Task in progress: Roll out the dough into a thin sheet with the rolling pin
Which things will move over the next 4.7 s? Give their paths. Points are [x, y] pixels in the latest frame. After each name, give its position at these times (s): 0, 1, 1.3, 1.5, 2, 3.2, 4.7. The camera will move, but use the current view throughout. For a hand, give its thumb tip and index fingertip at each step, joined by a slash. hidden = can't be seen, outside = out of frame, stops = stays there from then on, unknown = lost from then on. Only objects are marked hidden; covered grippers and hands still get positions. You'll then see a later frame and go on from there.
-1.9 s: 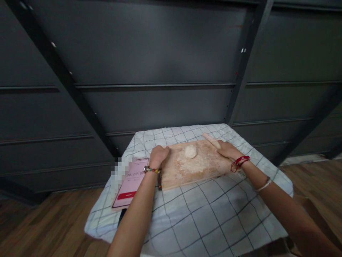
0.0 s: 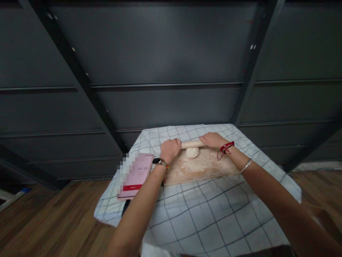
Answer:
wooden rolling pin: [191, 144] [193, 149] [196, 162] [195, 161] [193, 146] [192, 153] [191, 147]
left hand: [177, 144]/[176, 145] [181, 149]/[178, 143] [183, 165]/[181, 155] [184, 166]/[182, 158] [179, 140]/[179, 136] [183, 146]/[182, 142] [183, 144]/[180, 141]
right hand: [201, 142]/[203, 144] [203, 148]/[206, 149] [207, 163]/[210, 159] [208, 166]/[208, 162] [205, 140]/[206, 143] [199, 144]/[196, 140] unknown

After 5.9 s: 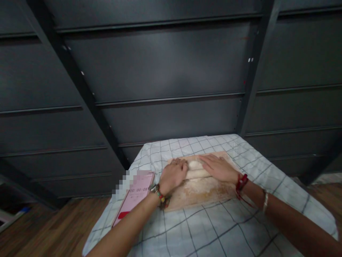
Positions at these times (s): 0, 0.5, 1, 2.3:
wooden rolling pin: [197, 174] [196, 178] [195, 164] [199, 188]
left hand: [186, 165]/[187, 166] [184, 167]/[185, 164] [185, 154]/[182, 148] [185, 186]/[182, 175]
right hand: [203, 163]/[198, 155] [204, 169]/[200, 162] [198, 153]/[198, 152] [214, 190]/[206, 184]

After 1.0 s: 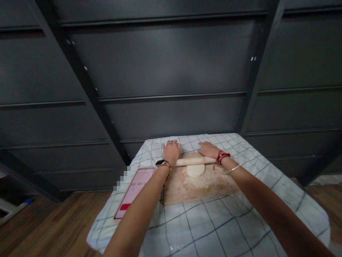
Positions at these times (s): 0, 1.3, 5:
wooden rolling pin: [195, 161] [198, 184] [198, 172]
left hand: [186, 151]/[182, 145] [184, 181]/[182, 171] [188, 165]/[187, 159]
right hand: [197, 150]/[198, 149] [213, 186]/[205, 180] [205, 169]/[202, 161]

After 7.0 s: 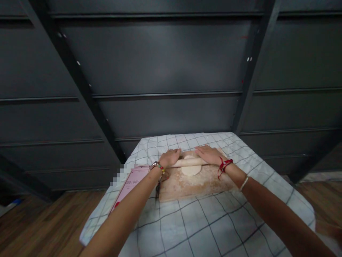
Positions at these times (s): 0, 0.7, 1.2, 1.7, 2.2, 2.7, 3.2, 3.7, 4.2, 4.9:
wooden rolling pin: [192, 162] [195, 179] [190, 160] [190, 160] [193, 167] [193, 161] [193, 159] [197, 164] [200, 172] [201, 166]
left hand: [182, 154]/[180, 153] [183, 181]/[180, 170] [177, 150]/[177, 150] [181, 152]/[182, 152] [185, 156]/[186, 154] [184, 154]/[183, 148] [182, 151]/[178, 143] [189, 157]/[183, 147] [191, 165]/[189, 153] [192, 154]/[187, 143]

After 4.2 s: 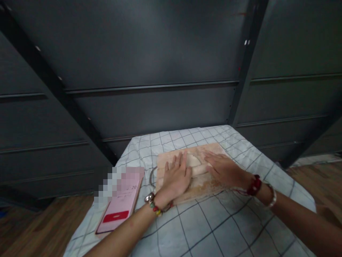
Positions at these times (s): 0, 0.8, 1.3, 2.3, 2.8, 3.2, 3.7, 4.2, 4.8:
wooden rolling pin: [198, 170] [198, 164] [193, 158] [188, 159] [189, 163] [189, 162] [189, 166] [186, 185] [190, 154]
left hand: [188, 163]/[185, 150] [188, 151]/[183, 139] [176, 146]/[173, 133] [173, 152]/[172, 144] [175, 156]/[174, 149] [177, 156]/[177, 149] [170, 160]/[170, 153] [169, 181]/[167, 167] [174, 150]/[177, 146]
right hand: [207, 164]/[202, 158] [203, 158]/[202, 155] [204, 165]/[207, 159] [195, 155]/[191, 156] unknown

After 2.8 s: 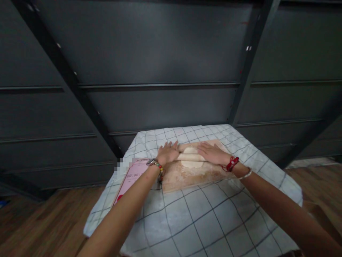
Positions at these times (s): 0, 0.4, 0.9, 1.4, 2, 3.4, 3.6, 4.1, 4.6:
wooden rolling pin: [191, 157] [192, 156] [192, 160] [189, 175] [192, 150] [196, 158] [191, 149] [190, 153] [191, 156]
left hand: [180, 150]/[178, 144] [181, 150]/[181, 144] [175, 153]/[175, 148] [174, 171]/[172, 159] [178, 145]/[181, 142] [180, 158]/[179, 150] [177, 139]/[175, 136] [179, 147]/[177, 141] [181, 150]/[180, 142]

